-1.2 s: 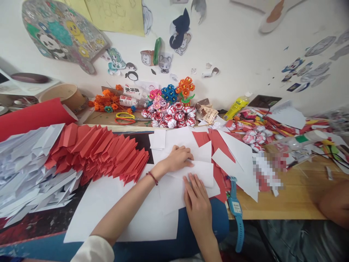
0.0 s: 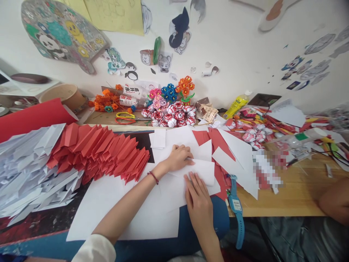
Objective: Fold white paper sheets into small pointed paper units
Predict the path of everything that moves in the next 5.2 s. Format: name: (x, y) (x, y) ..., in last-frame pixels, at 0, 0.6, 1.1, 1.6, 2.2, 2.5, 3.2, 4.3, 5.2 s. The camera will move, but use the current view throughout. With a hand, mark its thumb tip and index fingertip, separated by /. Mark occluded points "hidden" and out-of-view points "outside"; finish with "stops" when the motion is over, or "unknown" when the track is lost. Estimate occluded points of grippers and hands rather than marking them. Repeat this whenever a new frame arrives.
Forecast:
right hand: (188, 190)/(186, 176) (188, 190)/(186, 176) (190, 193)/(186, 180) (190, 192)/(185, 179) (200, 192)/(198, 180) (204, 194)/(203, 182) (209, 196)/(209, 186) (203, 192)/(201, 181) (185, 191)/(182, 178)

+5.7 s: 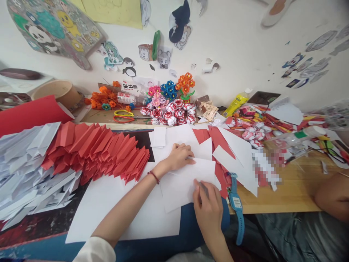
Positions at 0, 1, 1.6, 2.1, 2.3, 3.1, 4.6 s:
left hand: (195, 163)/(193, 161) (195, 163)/(193, 160) (191, 180)/(193, 173) (174, 184)/(182, 173) (185, 192)/(191, 178) (172, 193)/(179, 178) (162, 195)/(165, 176)

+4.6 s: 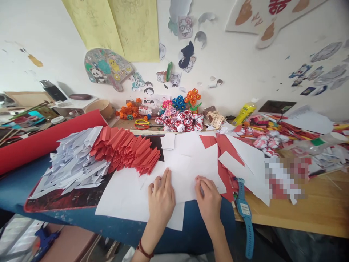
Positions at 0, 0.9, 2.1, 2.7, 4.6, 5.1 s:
left hand: (169, 186)/(172, 170) (171, 188)/(177, 177) (175, 185)/(182, 177) (175, 186)/(181, 178) (170, 238)/(189, 244) unknown
right hand: (199, 183)/(195, 181) (194, 186)/(188, 178) (181, 178)/(188, 182) (188, 181)/(195, 184) unknown

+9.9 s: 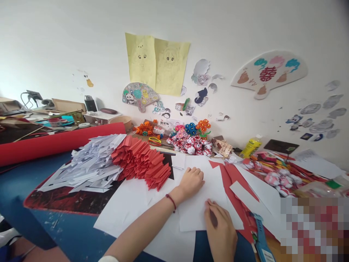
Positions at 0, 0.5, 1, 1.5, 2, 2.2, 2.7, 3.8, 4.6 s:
white paper sheet with a fold: (201, 196) (202, 197) (202, 202) (213, 183) (200, 185) (195, 199) (188, 205) (196, 192) (194, 195)
left hand: (204, 182)/(201, 179) (205, 184)/(201, 179) (207, 184)/(203, 178) (208, 173)/(204, 172) (190, 170)/(186, 168) (183, 186)/(177, 179) (173, 193)/(168, 186) (197, 163)/(197, 163) (200, 164)/(198, 165)
right hand: (207, 208)/(206, 203) (208, 208)/(206, 202) (234, 223)/(230, 217) (261, 253)/(263, 250) (262, 239)/(257, 229) (220, 200)/(218, 183) (195, 172)/(194, 169) (200, 164)/(199, 166) (201, 165)/(198, 169)

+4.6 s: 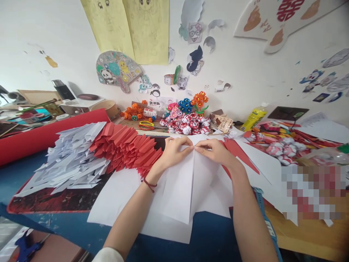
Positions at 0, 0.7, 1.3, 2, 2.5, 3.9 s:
white paper sheet with a fold: (189, 181) (188, 184) (193, 172) (195, 176) stops
left hand: (193, 147)/(192, 147) (193, 147)/(193, 149) (181, 146)/(178, 144) (173, 151)/(172, 154) (174, 152)/(172, 155) (174, 159)/(172, 163)
right hand: (195, 148)/(192, 152) (196, 148)/(197, 155) (197, 144)/(195, 145) (191, 148)/(193, 150) stops

